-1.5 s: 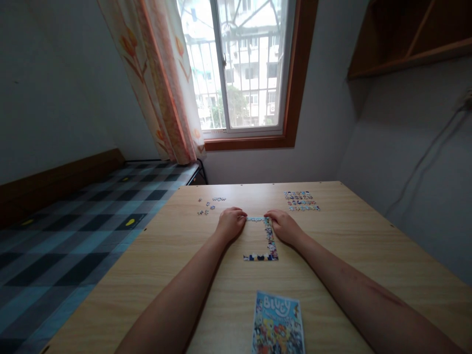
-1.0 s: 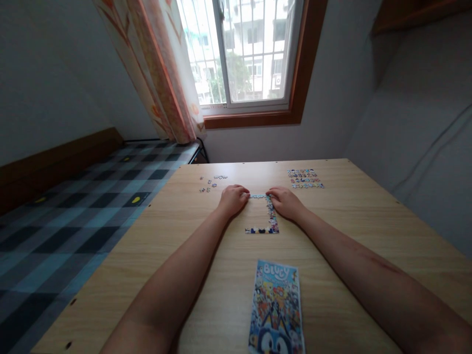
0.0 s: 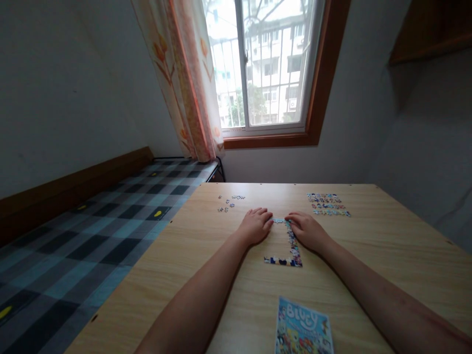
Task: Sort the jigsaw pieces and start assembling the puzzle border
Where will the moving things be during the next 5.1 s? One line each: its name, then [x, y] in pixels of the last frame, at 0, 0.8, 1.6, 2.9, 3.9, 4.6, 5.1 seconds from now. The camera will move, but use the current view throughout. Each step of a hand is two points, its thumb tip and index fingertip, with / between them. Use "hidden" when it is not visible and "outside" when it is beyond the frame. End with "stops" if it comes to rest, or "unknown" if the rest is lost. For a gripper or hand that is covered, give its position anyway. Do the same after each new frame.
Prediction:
left hand: [273, 222]/[273, 216] [271, 219]/[272, 214] [266, 214]/[268, 213] [240, 207]/[241, 204] [241, 209]/[232, 201] [230, 210]/[224, 203] [231, 211]/[225, 204]

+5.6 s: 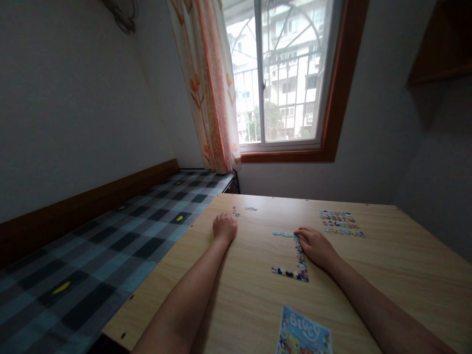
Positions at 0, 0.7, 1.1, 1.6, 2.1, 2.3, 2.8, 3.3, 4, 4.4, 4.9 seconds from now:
light blue jigsaw piece: [247, 208] [247, 208] [247, 208] [247, 208] [247, 208] [247, 208] [248, 207] [247, 209] [260, 224] [272, 236] [274, 238]
left hand: [232, 219]/[231, 215] [231, 220]/[232, 220] [237, 219]/[237, 217] [237, 218]/[230, 208] [240, 216]/[238, 209] [244, 211]/[244, 206] [246, 209]/[247, 208] [249, 212]/[247, 212] unknown
right hand: [300, 239]/[293, 235] [300, 239]/[293, 235] [300, 238]/[293, 234] [299, 238]/[293, 234] [300, 238]/[293, 234] [299, 238]/[293, 234] [300, 237]/[293, 234] [300, 238]/[293, 235] [298, 237]/[289, 233] [285, 246]/[277, 241] [280, 246]/[276, 241]

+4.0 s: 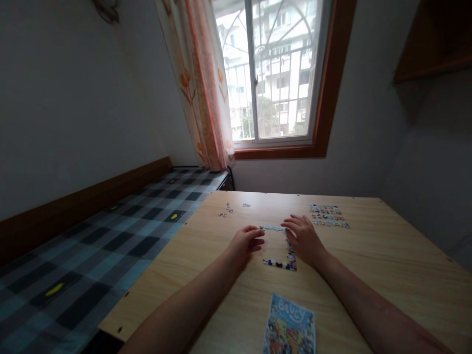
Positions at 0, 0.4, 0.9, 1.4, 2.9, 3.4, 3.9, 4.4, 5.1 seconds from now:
light blue jigsaw piece: [252, 220] [263, 231] [265, 232] [266, 236] [267, 235] [268, 239] [271, 237] [269, 238] [266, 240]
right hand: [288, 230]/[280, 227] [275, 239]/[267, 236] [270, 240]/[267, 235] [270, 239]/[267, 235] [271, 239]/[270, 236] [273, 239]/[272, 240] [274, 240]/[272, 233] [273, 241]/[270, 239] [271, 245]/[271, 247]

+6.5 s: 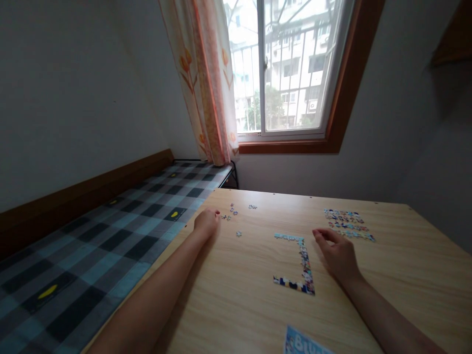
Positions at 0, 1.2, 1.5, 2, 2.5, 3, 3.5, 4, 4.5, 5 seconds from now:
dark multicolored jigsaw piece: [232, 209] [232, 208] [231, 208] [226, 210] [227, 210] [227, 211] [249, 238] [240, 259] [237, 238] [237, 238]
left hand: [218, 215]/[219, 215] [230, 210]/[234, 208] [229, 211]/[232, 210] [225, 216]/[226, 214] [229, 212]/[224, 212] [229, 213]/[226, 215] [249, 232]/[246, 236] [237, 252]/[234, 255] [239, 240]/[240, 237] [234, 234]/[234, 233]

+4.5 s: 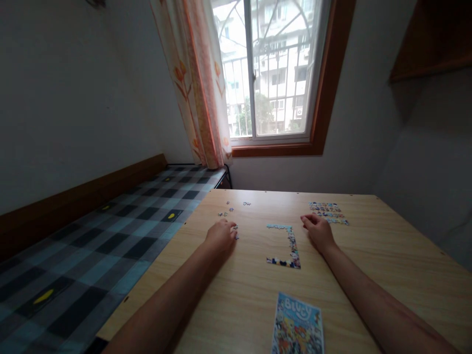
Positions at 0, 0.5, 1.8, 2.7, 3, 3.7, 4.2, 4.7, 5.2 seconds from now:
blue and white jigsaw piece: [246, 204] [246, 204] [246, 204] [246, 204] [246, 204] [244, 203] [243, 204] [244, 206] [265, 213]
left hand: [235, 232]/[236, 230] [231, 227]/[231, 227] [227, 203]/[228, 199] [238, 203]/[239, 200] [243, 205]/[245, 202] [242, 205]/[244, 205] [242, 206]/[242, 206] [243, 208]/[242, 206] [267, 217]/[263, 216]
right hand: [301, 217]/[301, 220] [301, 217]/[300, 220] [301, 216]/[301, 219] [301, 216]/[301, 220] [301, 216]/[300, 220] [300, 215]/[300, 219] [300, 215]/[300, 219] [300, 215]/[299, 219] [293, 221]/[291, 221]

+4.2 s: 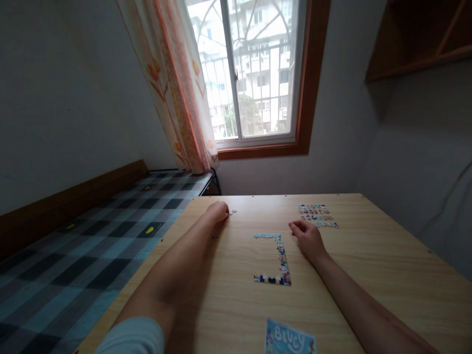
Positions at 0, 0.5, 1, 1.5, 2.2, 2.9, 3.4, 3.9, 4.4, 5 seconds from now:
blue and white jigsaw piece: [229, 213] [230, 215] [251, 224] [263, 242] [264, 243] [273, 239] [271, 235] [261, 237] stops
left hand: [228, 216]/[229, 215] [229, 217]/[229, 216] [253, 229]/[250, 227] [262, 245]/[260, 242] [255, 240]/[257, 237] [252, 239]/[258, 234] stops
right hand: [289, 224]/[289, 227] [289, 223]/[288, 227] [281, 231]/[279, 231] [268, 245]/[265, 245] [268, 245]/[269, 247] [276, 241]/[275, 243] [272, 235]/[270, 236] [265, 237]/[263, 239] [263, 237]/[260, 239] [261, 238]/[258, 241]

